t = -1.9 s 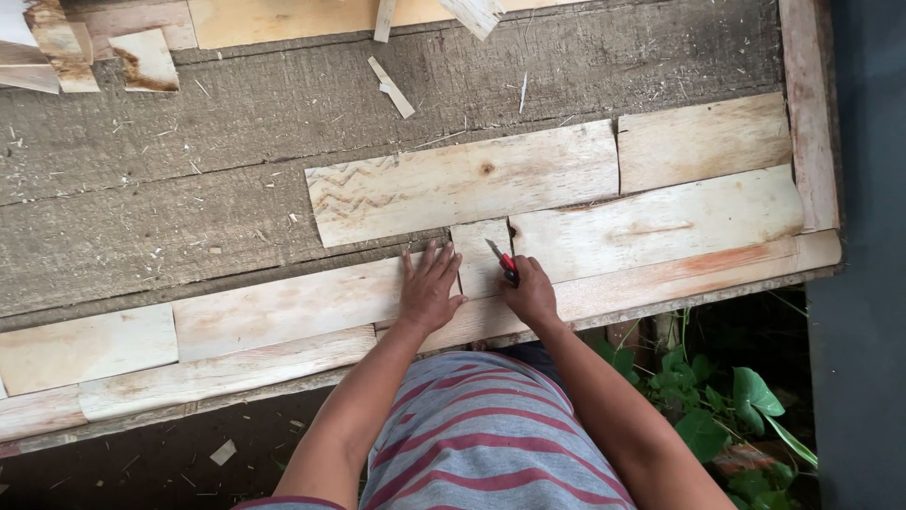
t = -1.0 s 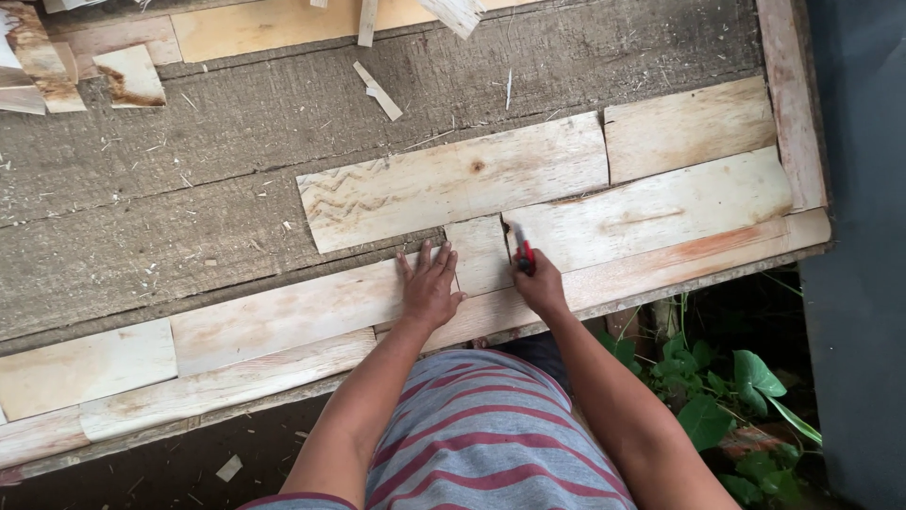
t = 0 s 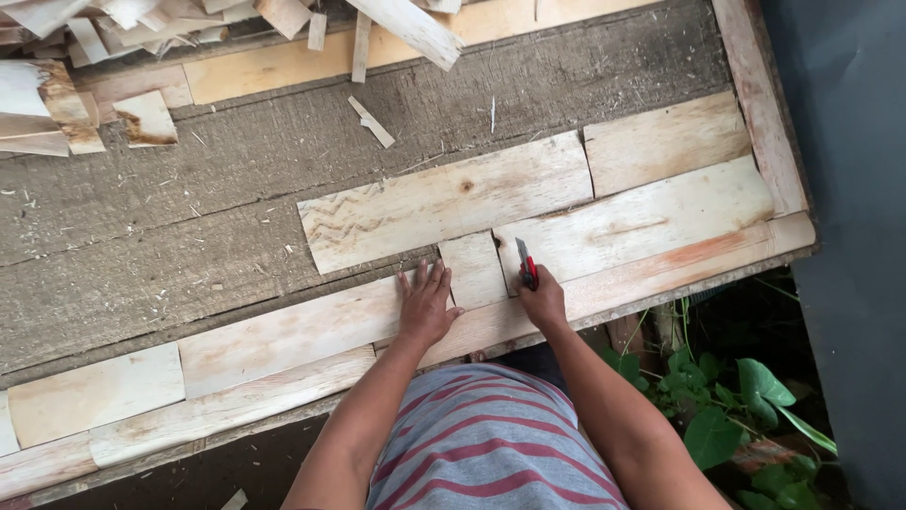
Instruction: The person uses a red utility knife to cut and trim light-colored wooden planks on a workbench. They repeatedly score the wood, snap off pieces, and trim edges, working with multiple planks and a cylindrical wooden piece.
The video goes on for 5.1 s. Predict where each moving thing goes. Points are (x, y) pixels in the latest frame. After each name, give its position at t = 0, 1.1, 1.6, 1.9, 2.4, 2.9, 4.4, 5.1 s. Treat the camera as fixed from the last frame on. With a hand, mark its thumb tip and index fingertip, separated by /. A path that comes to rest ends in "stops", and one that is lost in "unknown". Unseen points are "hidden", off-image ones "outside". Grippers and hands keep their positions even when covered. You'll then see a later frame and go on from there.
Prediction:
red utility knife: (528, 266) (520, 189) (471, 60) (483, 121) (497, 240) (461, 257) (402, 279) (389, 155)
long curled wood veneer strip: (405, 25) (405, 25) outside outside (116, 293) (29, 347) (188, 135) outside
left hand: (464, 311)/(449, 270) (445, 275)/(419, 251) (437, 241)/(405, 219) (438, 221)/(409, 213) (400, 247)/(385, 249) (370, 265)/(356, 265) (304, 265)/(287, 228) (272, 215)/(260, 191)
right hand: (512, 285)/(522, 278) (496, 184)/(500, 184) (447, 44)/(454, 48) (456, 106)/(474, 92) (475, 248)/(476, 227) (437, 273)/(437, 254) (370, 288)/(383, 267) (372, 177)/(388, 171)

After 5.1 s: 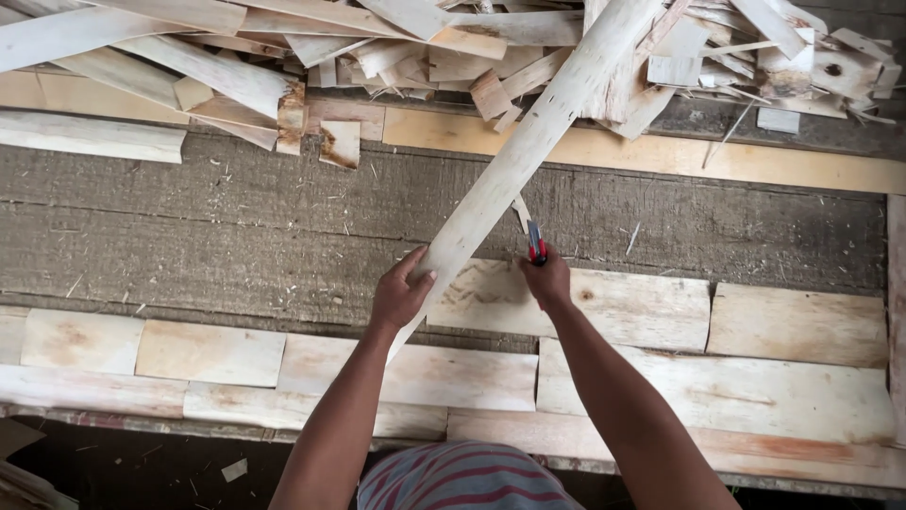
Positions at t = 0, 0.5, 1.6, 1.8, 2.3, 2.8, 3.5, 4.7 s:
red utility knife: (537, 246) (523, 191) (567, 53) (547, 129) (541, 127) (560, 78) (589, 117) (660, 200)
long curled wood veneer strip: (524, 149) (512, 118) (475, 44) (479, 65) (481, 78) (479, 74) (482, 79) (515, 95)
small wood sliver: (521, 211) (512, 190) hidden hidden hidden hidden hidden hidden
wide rectangular veneer piece: (617, 78) (617, 78) (617, 78) (617, 78) (617, 78) (624, 14) (623, 25) (730, 116)
left hand: (431, 273)/(425, 246) (436, 228)/(428, 210) (421, 195)/(409, 180) (425, 201)/(414, 185) (427, 205)/(415, 191) (428, 200)/(417, 184) (428, 204)/(415, 188) (441, 206)/(429, 189)
right hand: (515, 261)/(528, 258) (509, 208)/(529, 203) (552, 34)/(561, 40) (524, 134)/(540, 131) (531, 134)/(539, 134) (534, 79)/(553, 41) (594, 84)/(601, 86) (680, 174)/(680, 184)

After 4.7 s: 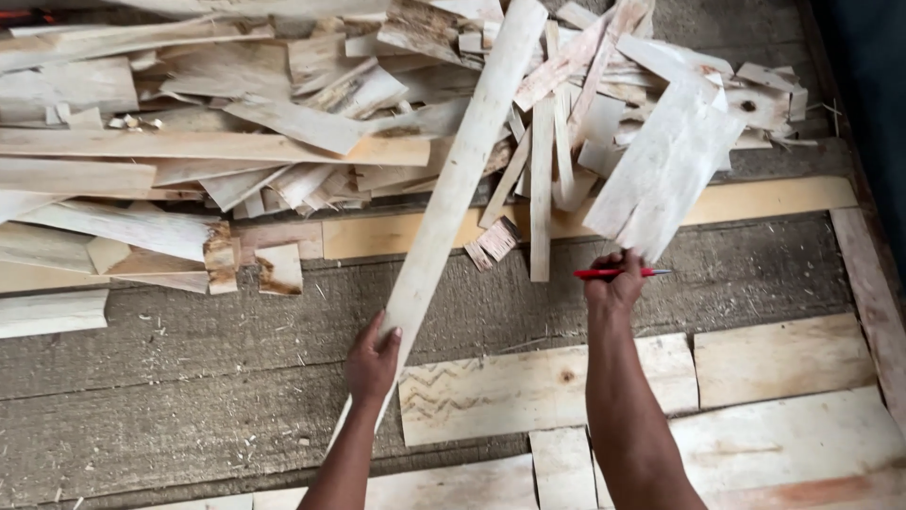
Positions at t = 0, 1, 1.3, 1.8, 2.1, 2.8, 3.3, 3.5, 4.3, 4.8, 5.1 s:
red utility knife: (619, 273) (488, 426) (508, 384) (503, 327) (486, 324) (465, 278) (467, 280) (476, 294) (473, 290) (490, 317) (501, 332)
long curled wood veneer strip: (453, 191) (379, 247) stops
wide rectangular veneer piece: (665, 170) (443, 315) (429, 337) (410, 323) (400, 332) (401, 331) stops
left hand: (398, 331)/(382, 312) (398, 369)/(391, 344) (378, 356)/(387, 328) (419, 331)/(401, 295) (456, 314)/(442, 284) (462, 320)/(449, 282) stops
right hand: (631, 245)/(634, 255) (463, 415)/(473, 403) (481, 370)/(496, 364) (488, 324)/(499, 322) (474, 326)/(486, 317) (462, 295)/(471, 288) (465, 303)/(474, 296) (473, 318)/(482, 311) (474, 309)/(481, 303) (489, 340)/(499, 331) (501, 355)/(510, 348)

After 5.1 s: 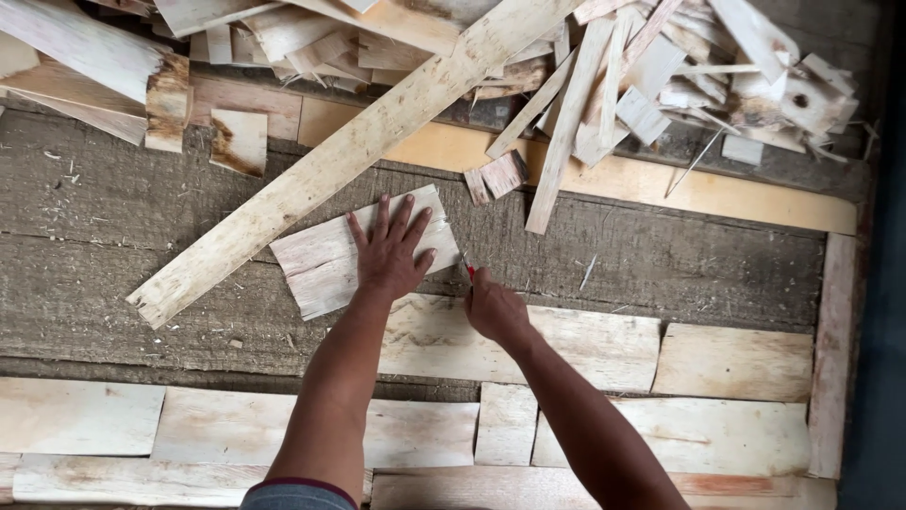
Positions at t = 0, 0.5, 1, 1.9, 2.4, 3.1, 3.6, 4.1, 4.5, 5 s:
red utility knife: (470, 272) (482, 308) (496, 369) (553, 456) (654, 453) (772, 447) (803, 409) (853, 357) (872, 309) (851, 294)
wide rectangular veneer piece: (365, 251) (363, 246) (409, 237) (458, 337) (553, 383) (652, 402) (695, 361) (747, 323) (777, 292) (766, 279)
left hand: (430, 249)/(428, 208) (414, 275)/(412, 237) (373, 228)/(385, 233) (376, 317)/(378, 319) (460, 356)/(446, 337) (555, 390)/(548, 374) (608, 354)/(604, 342) (661, 323)/(656, 312) (707, 300)/(696, 290) (700, 287)/(689, 276)
right hand: (464, 296)/(475, 291) (466, 315)/(475, 311) (469, 361)/(479, 356) (537, 439)/(553, 426) (631, 435)/(644, 439) (750, 446)/(755, 433) (783, 404)/(788, 393) (833, 356)/(836, 343) (853, 312)/(857, 300) (834, 298)/(838, 286)

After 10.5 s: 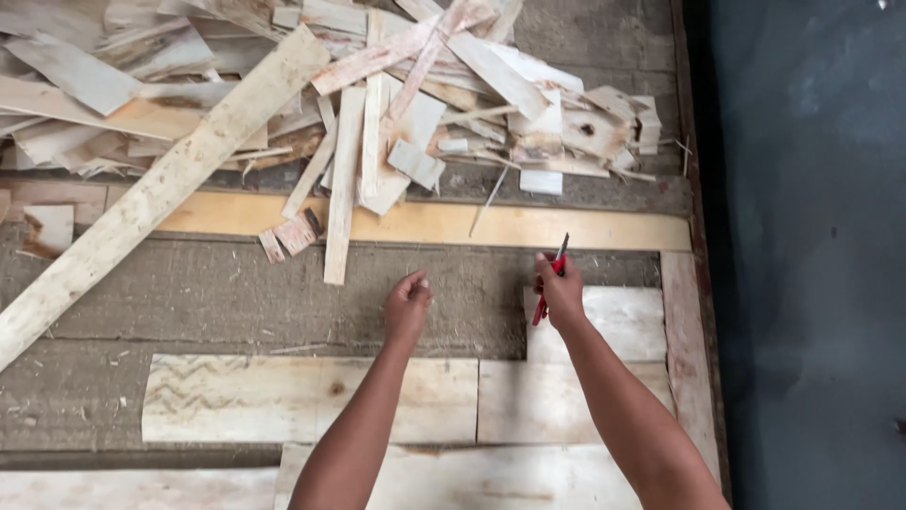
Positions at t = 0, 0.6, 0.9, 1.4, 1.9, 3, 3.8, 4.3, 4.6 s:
red utility knife: (552, 275) (540, 123) (534, 168) (569, 222) (622, 240) (686, 279) stops
narrow whitish veneer plank: (498, 75) (494, 59) (465, 100) (542, 113) (668, 94) (595, 260) stops
pink-streaked veneer strip: (389, 51) (389, 51) (415, 55) (484, 87) (537, 118) (506, 172) stops
left hand: (426, 283)/(425, 273) (442, 206)/(439, 194) (445, 216)/(442, 205) (416, 236)/(413, 227) (444, 248)/(441, 235) (494, 273)/(484, 265) (495, 278)/(486, 271) stops
right hand: (539, 256)/(541, 258) (524, 102)/(532, 101) (509, 163)/(521, 160) (561, 199)/(573, 205) (620, 215)/(632, 225) (668, 278)/(673, 262) (662, 279)/(667, 266) stops

